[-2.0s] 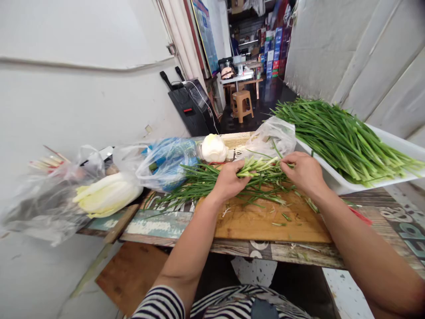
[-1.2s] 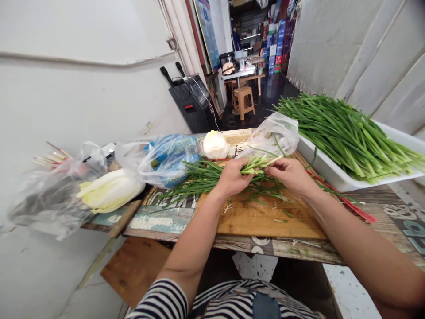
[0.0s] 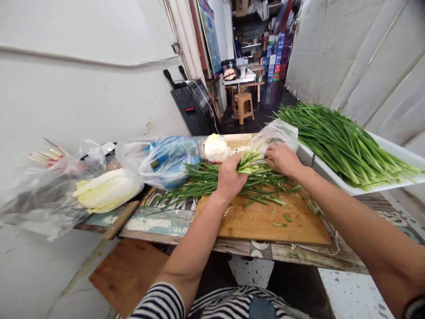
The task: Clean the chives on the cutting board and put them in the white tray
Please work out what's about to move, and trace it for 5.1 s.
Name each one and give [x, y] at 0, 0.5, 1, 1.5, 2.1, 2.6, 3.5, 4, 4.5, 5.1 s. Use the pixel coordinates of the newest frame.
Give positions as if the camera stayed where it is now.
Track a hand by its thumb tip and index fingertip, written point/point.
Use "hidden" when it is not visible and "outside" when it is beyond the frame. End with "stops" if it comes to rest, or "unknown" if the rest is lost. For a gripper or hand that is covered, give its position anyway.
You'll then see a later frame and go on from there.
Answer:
bunch of chives: [227, 173] [225, 174] [237, 179] [235, 178] [233, 176] [228, 173] [231, 174] [232, 175] [230, 175] [226, 173]
left hand: [249, 164]/[250, 156] [247, 164]/[247, 162] [266, 172]/[265, 172] [261, 171]/[261, 168] [255, 172]/[252, 178] [251, 164]/[248, 165] [252, 173]/[253, 174] [253, 174]/[255, 174] [259, 175]/[256, 175] [256, 167]/[250, 166]
right hand: [266, 159]/[266, 162] [278, 165]/[276, 167] [270, 166]/[271, 167] [276, 167]/[272, 171] [274, 168]/[270, 171] [276, 168]/[273, 168] [276, 164]/[276, 166] [276, 161]/[276, 168] [273, 162]/[275, 166] [257, 174]/[258, 177]

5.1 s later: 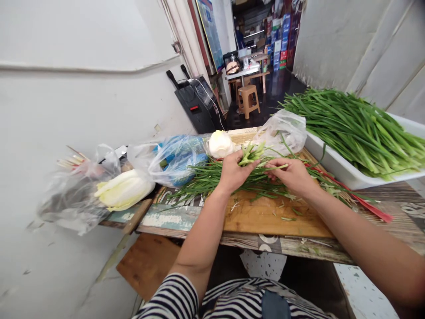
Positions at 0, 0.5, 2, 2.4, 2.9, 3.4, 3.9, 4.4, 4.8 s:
bunch of chives: [230, 168] [232, 169] [376, 130] [382, 128] [389, 131] [387, 132] [387, 132] hidden hidden
left hand: [261, 161]/[255, 160] [257, 166]/[258, 163] [389, 139]/[408, 139] [396, 146]/[411, 141] outside/[423, 145] outside/[415, 129] [370, 110]/[368, 99] [254, 175]/[254, 173] [243, 171]/[243, 171]
right hand: [262, 168]/[264, 171] [271, 166]/[265, 165] unknown

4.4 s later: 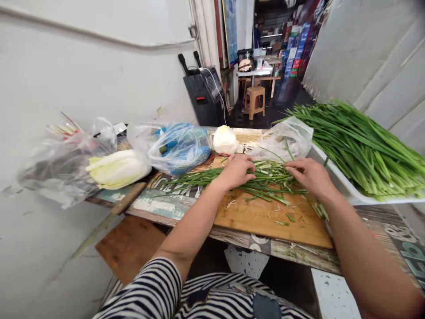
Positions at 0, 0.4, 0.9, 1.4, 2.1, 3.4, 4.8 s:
loose chive scraps: [256, 178] [256, 178] [260, 176] [246, 181] stops
left hand: [254, 176]/[254, 174] [244, 171]/[243, 170] [252, 172]/[250, 168] [255, 179]/[255, 177] [216, 155]/[220, 155] [242, 155]/[247, 156] [200, 186]/[205, 182]
right hand: [287, 166]/[285, 169] [278, 181]/[278, 178] [291, 176]/[288, 172] [291, 177]/[288, 176] [298, 167]/[302, 170] [294, 160]/[291, 163] [272, 185]/[275, 186]

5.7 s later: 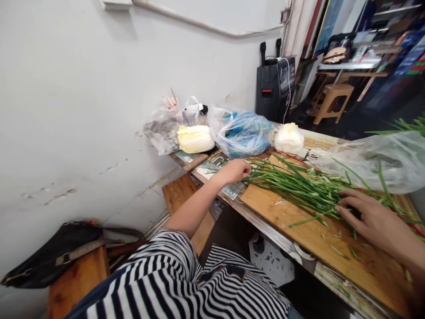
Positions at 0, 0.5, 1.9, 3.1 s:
loose chive scraps: [299, 186] [299, 186] [328, 216] [339, 220]
clear plastic bag: [379, 163] [379, 163] [361, 164] [346, 172]
left hand: [246, 175]/[248, 177] [247, 146]/[250, 148] [316, 197]/[336, 206] [303, 234]/[343, 203]
right hand: [338, 207]/[337, 208] [337, 207]/[336, 209] [385, 151]/[398, 144] [391, 163]/[372, 164]

